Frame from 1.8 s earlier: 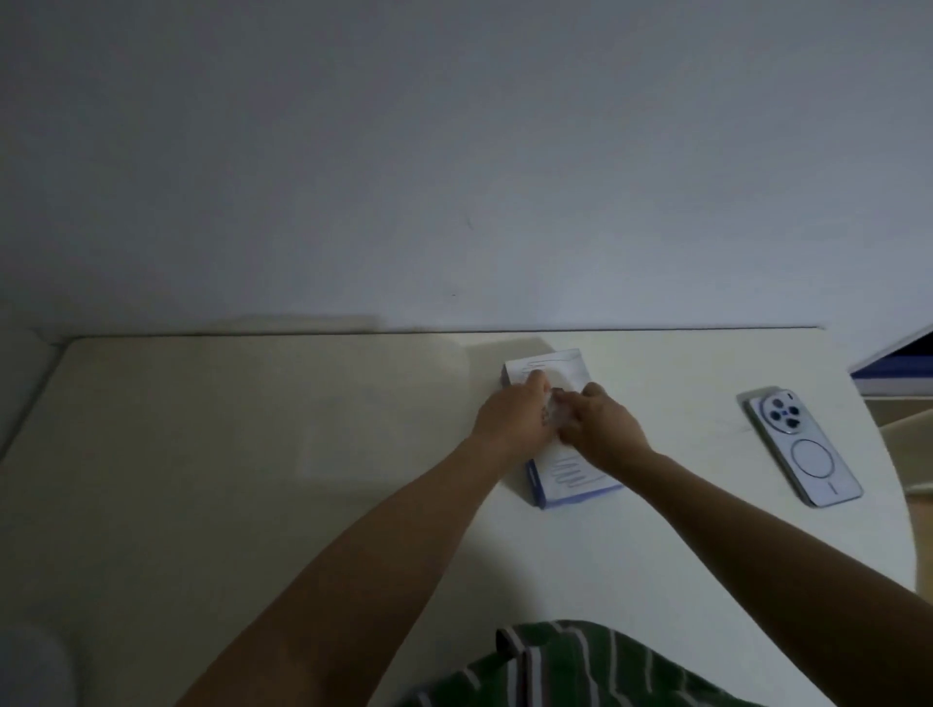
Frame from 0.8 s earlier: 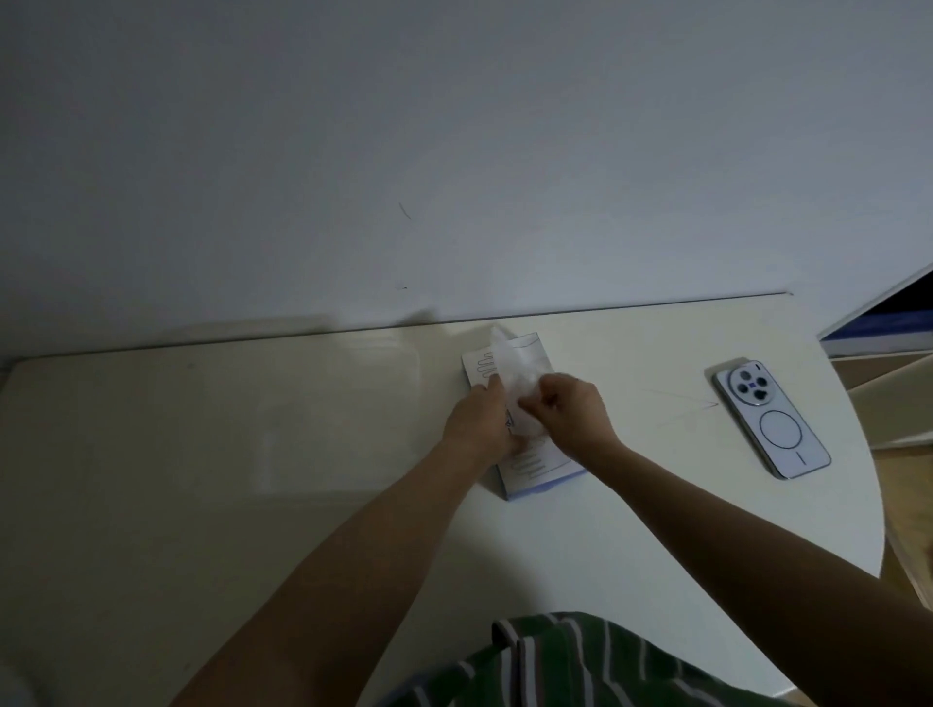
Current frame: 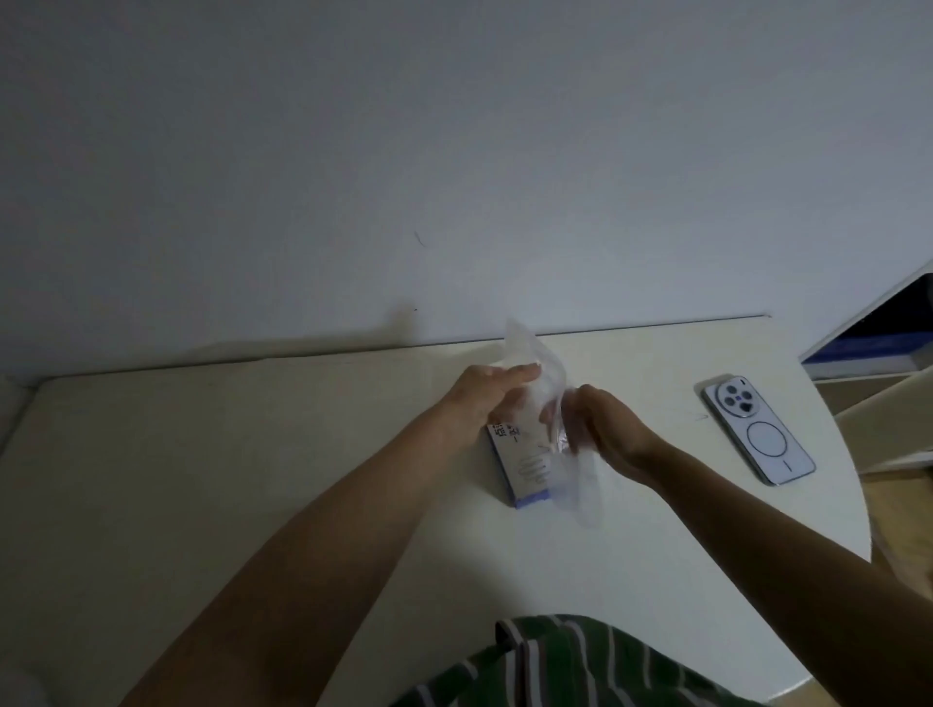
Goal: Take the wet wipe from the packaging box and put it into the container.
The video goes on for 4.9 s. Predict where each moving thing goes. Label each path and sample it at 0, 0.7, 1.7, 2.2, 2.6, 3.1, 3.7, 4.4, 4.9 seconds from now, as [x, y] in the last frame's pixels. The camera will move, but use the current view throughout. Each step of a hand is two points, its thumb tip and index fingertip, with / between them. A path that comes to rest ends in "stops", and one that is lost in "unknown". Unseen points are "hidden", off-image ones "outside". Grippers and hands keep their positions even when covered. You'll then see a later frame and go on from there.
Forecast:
thin translucent plastic sheet: [551, 415] [368, 419] [345, 450] [347, 440] [347, 440] [347, 440] [347, 440] hidden hidden
thin translucent plastic sheet: hidden hidden hidden hidden [522, 411] [526, 410] [539, 371] [480, 405] [349, 422]
left hand: [536, 367]/[530, 383] [320, 380]/[338, 401] [329, 500]/[321, 412] [340, 379]/[339, 377] [516, 407]/[507, 382] [533, 446]/[506, 401] [529, 448]/[503, 393] [462, 375]/[465, 374] [298, 375]/[311, 385]
right hand: [568, 401]/[547, 431] [435, 363]/[436, 355] [384, 480]/[372, 414] [384, 382]/[376, 382] [524, 425]/[523, 398] [531, 408]/[536, 414] [556, 357]/[542, 371] [502, 387]/[486, 405] [414, 375]/[410, 375]

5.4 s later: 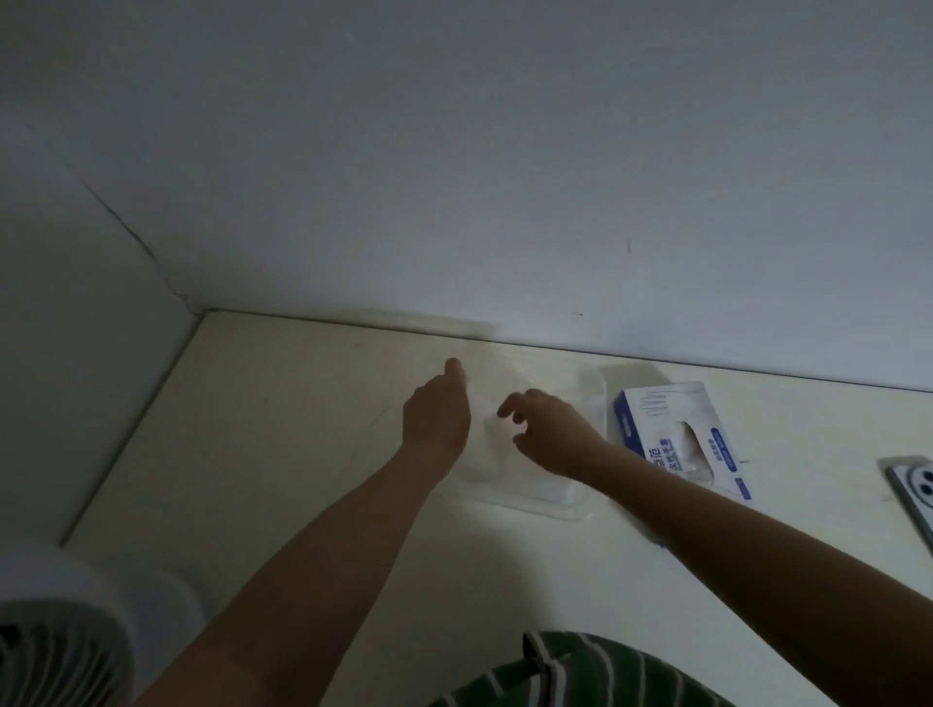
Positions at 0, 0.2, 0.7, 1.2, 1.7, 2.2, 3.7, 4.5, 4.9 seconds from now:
thin translucent plastic sheet: [496, 437] [491, 446] [493, 445] [529, 452] [529, 452] [529, 452] hidden hidden hidden
thin translucent plastic sheet: hidden hidden hidden hidden [690, 452] [722, 463] [600, 426] [492, 443] [491, 444]
left hand: [447, 381]/[454, 375] [449, 397]/[457, 374] [471, 489]/[474, 396] [504, 388]/[490, 378] [692, 457]/[688, 424] [692, 502]/[670, 436] [534, 345]/[528, 352] [455, 398]/[468, 375] [461, 485]/[464, 399]
right hand: [511, 435]/[497, 408] [504, 472]/[505, 410] [513, 473]/[518, 403] [537, 409]/[531, 395] [681, 462]/[687, 442] [712, 451]/[718, 458] [632, 387]/[610, 385] [504, 476]/[502, 414] [518, 477]/[519, 400]

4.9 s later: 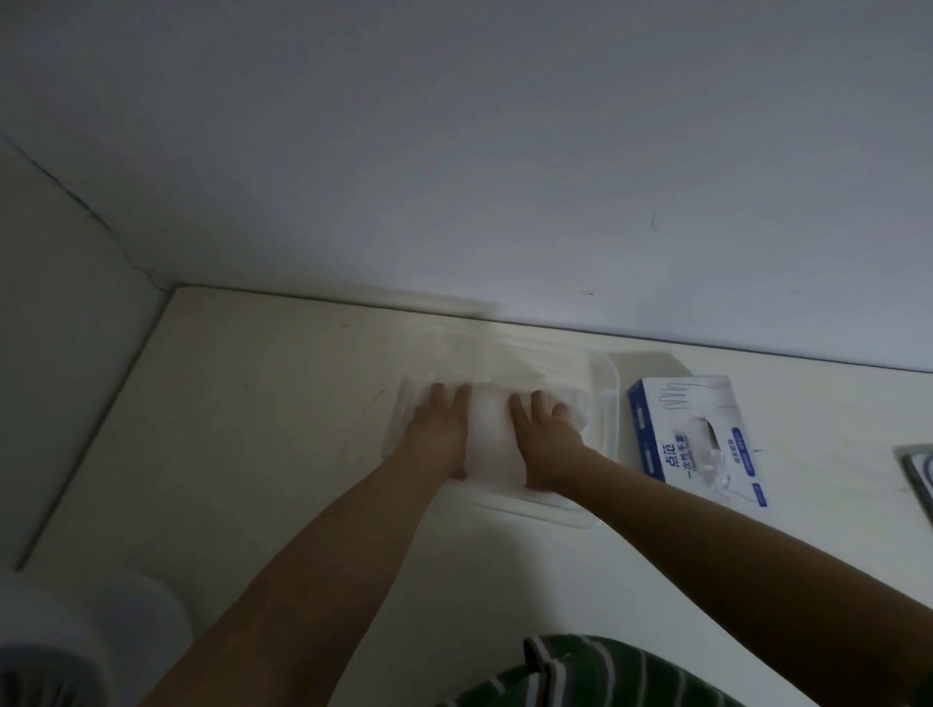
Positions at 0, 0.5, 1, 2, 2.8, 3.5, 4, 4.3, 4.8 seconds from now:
thin translucent plastic sheet: [491, 437] [522, 453] [522, 453] [522, 453] hidden hidden hidden hidden hidden
thin translucent plastic sheet: hidden hidden [723, 453] [797, 451] [764, 489] [513, 444] [491, 438] [497, 440] [519, 452]
left hand: [459, 477]/[461, 385] [477, 410]/[469, 388] [709, 444]/[705, 407] [711, 481]/[683, 423] [686, 393]/[672, 422] [452, 363]/[444, 359] [443, 395]/[448, 362] [480, 479]/[474, 396] [484, 425]/[464, 372]
right hand: [520, 469]/[520, 386] [507, 428]/[509, 391] [702, 457]/[706, 433] [805, 416]/[785, 436] [760, 419]/[736, 433] [574, 377]/[589, 339] [506, 459]/[502, 396] [510, 471]/[510, 391] [509, 424]/[511, 403]

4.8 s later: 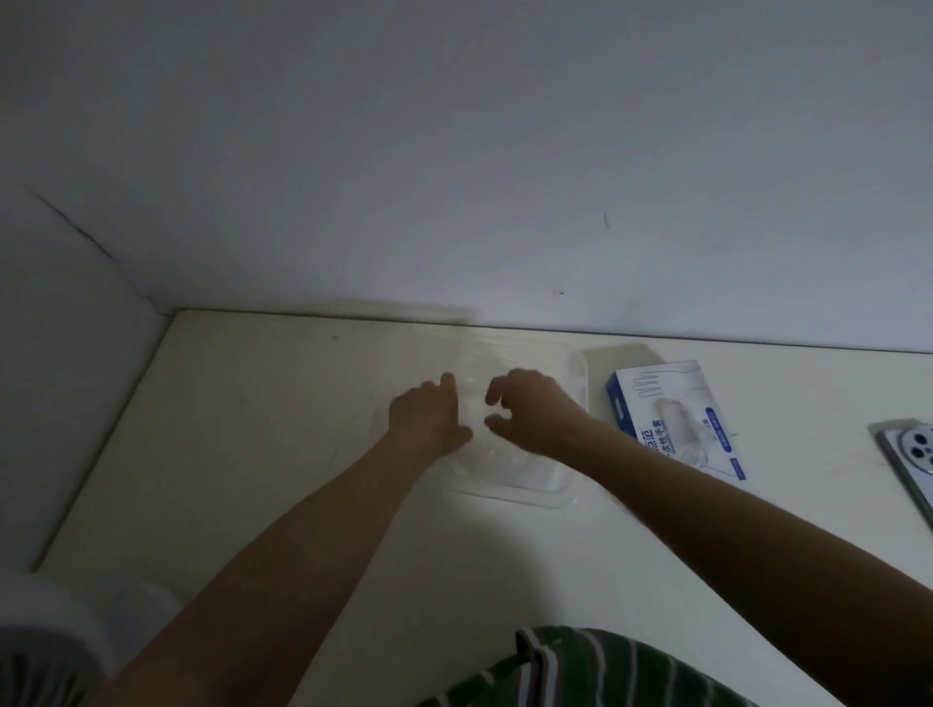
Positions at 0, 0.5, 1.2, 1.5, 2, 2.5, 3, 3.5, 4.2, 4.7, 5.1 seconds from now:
thin translucent plastic sheet: hidden [687, 425] [773, 386] [747, 426] [569, 408] [482, 417] [479, 438] [479, 437] [470, 432] stops
thin translucent plastic sheet: hidden hidden hidden hidden hidden hidden hidden hidden [690, 434] [684, 433] [700, 415]
left hand: [465, 422]/[445, 374] [682, 440]/[665, 395] [685, 473]/[651, 412] [676, 369]/[687, 392] [526, 345]/[512, 357] [432, 360]/[427, 365] [468, 463]/[456, 394] [462, 441]/[443, 393] [689, 435]/[680, 403] [678, 472]/[657, 414] [679, 470]/[656, 405]
right hand: [486, 417]/[488, 399] [684, 438]/[706, 419] [816, 359]/[800, 371] [798, 387]/[777, 394] [614, 380]/[611, 390] [490, 427]/[478, 387] [491, 466]/[484, 397] [496, 452]/[491, 393] [701, 444]/[690, 422] [686, 426]/[688, 432] [690, 411]/[694, 421]

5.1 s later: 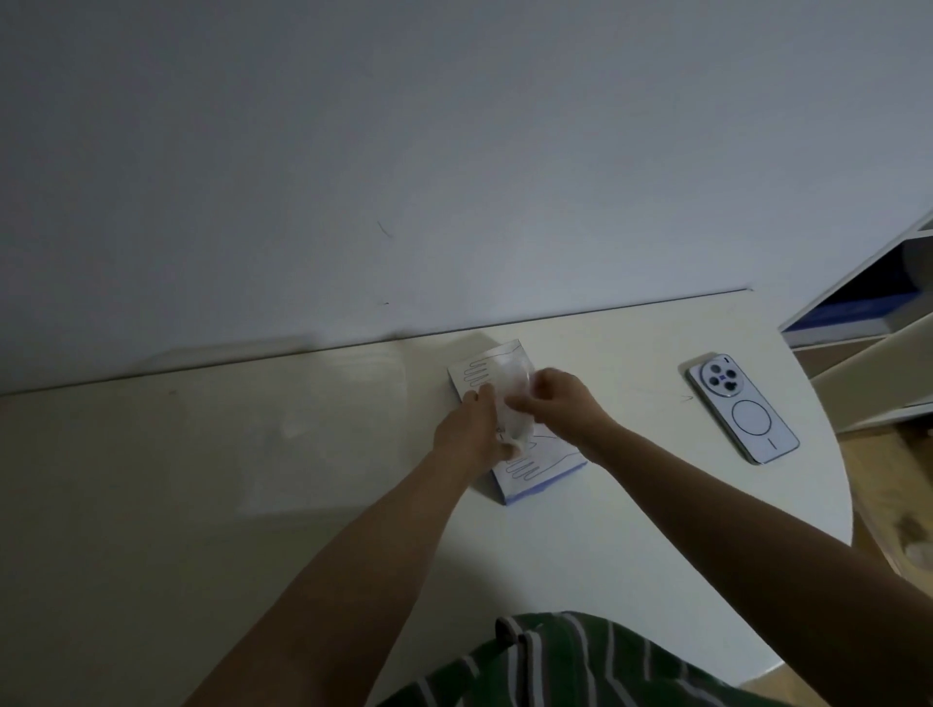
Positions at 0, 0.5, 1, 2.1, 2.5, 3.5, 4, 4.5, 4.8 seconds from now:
thin translucent plastic sheet: [512, 394] [508, 388] [366, 425] [283, 454] [308, 472] stops
left hand: [517, 446]/[492, 390] [451, 365]/[474, 358] [337, 370]/[349, 373] [240, 425]/[235, 428] [291, 427]/[289, 420] [284, 444]/[262, 432] [473, 404]/[470, 391] [512, 466]/[487, 410] [515, 467]/[488, 407]
right hand: [505, 391]/[516, 399] [534, 365]/[513, 393] [409, 378]/[378, 378] [323, 433]/[309, 418] [349, 475]/[313, 420] [304, 418]/[299, 398] [511, 423]/[514, 399] [512, 419]/[515, 424] [526, 409]/[527, 408]

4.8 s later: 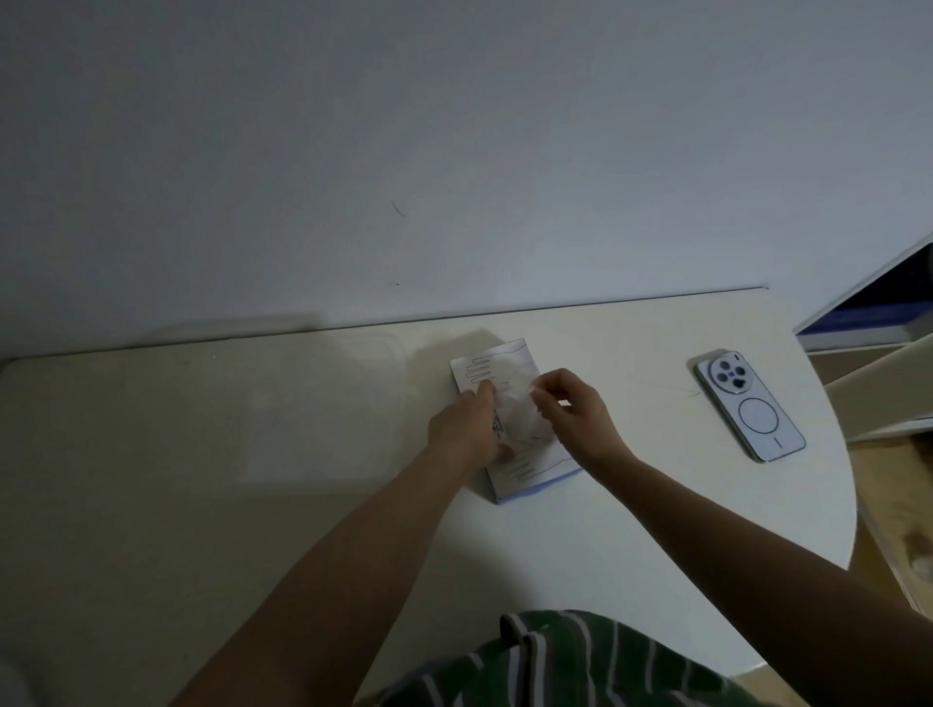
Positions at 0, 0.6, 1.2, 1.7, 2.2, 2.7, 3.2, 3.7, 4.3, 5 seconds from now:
thin translucent plastic sheet: [520, 404] [506, 345] [474, 391] [319, 414] [298, 438] [325, 436] [314, 439] stops
thin translucent plastic sheet: hidden hidden hidden hidden hidden hidden hidden [513, 407] [507, 415] [508, 358]
left hand: [516, 452]/[492, 392] [512, 453]/[488, 396] [438, 338]/[434, 355] [263, 369]/[249, 397] [271, 408]/[257, 375] [306, 479]/[294, 404] [292, 427]/[288, 407] [477, 381]/[475, 372] [510, 458]/[486, 401] [508, 458]/[483, 398]
right hand: [530, 394]/[531, 393] [554, 334]/[527, 351] [508, 356]/[473, 390] [399, 328]/[403, 303] [334, 447]/[318, 411] [355, 462]/[345, 397] [328, 450]/[324, 410] [518, 402]/[510, 396] [513, 416]/[515, 421] [542, 342]/[533, 358]

